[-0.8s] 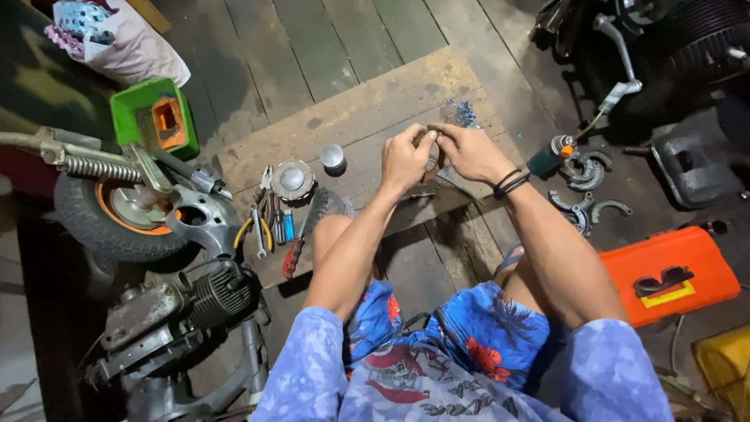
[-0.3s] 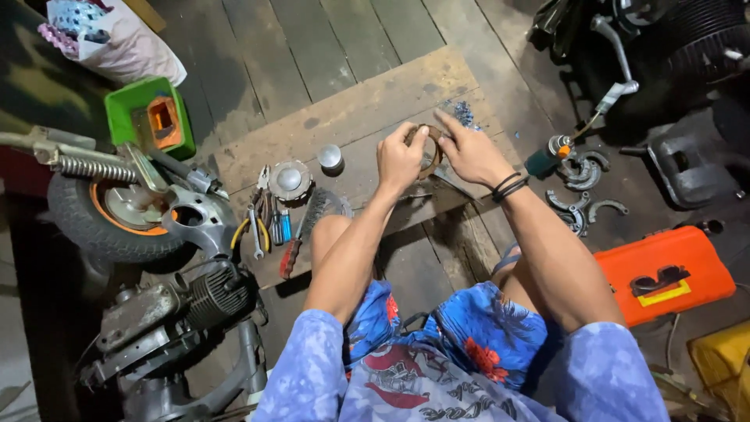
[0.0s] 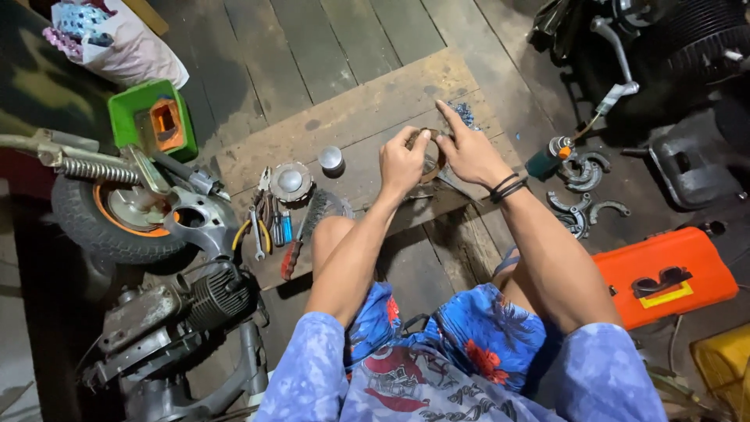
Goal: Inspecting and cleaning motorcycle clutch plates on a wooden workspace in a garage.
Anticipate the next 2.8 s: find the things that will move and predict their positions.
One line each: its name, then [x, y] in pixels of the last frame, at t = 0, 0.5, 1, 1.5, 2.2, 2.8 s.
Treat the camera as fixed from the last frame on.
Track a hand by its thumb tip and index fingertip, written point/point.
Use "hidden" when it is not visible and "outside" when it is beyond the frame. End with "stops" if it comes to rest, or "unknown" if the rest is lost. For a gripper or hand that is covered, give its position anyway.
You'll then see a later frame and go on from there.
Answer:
right hand: [438, 140]/[435, 103] [443, 142]/[446, 138] [447, 142]/[454, 147] [443, 144]/[453, 149] [449, 143]/[459, 140] [440, 140]/[447, 136]

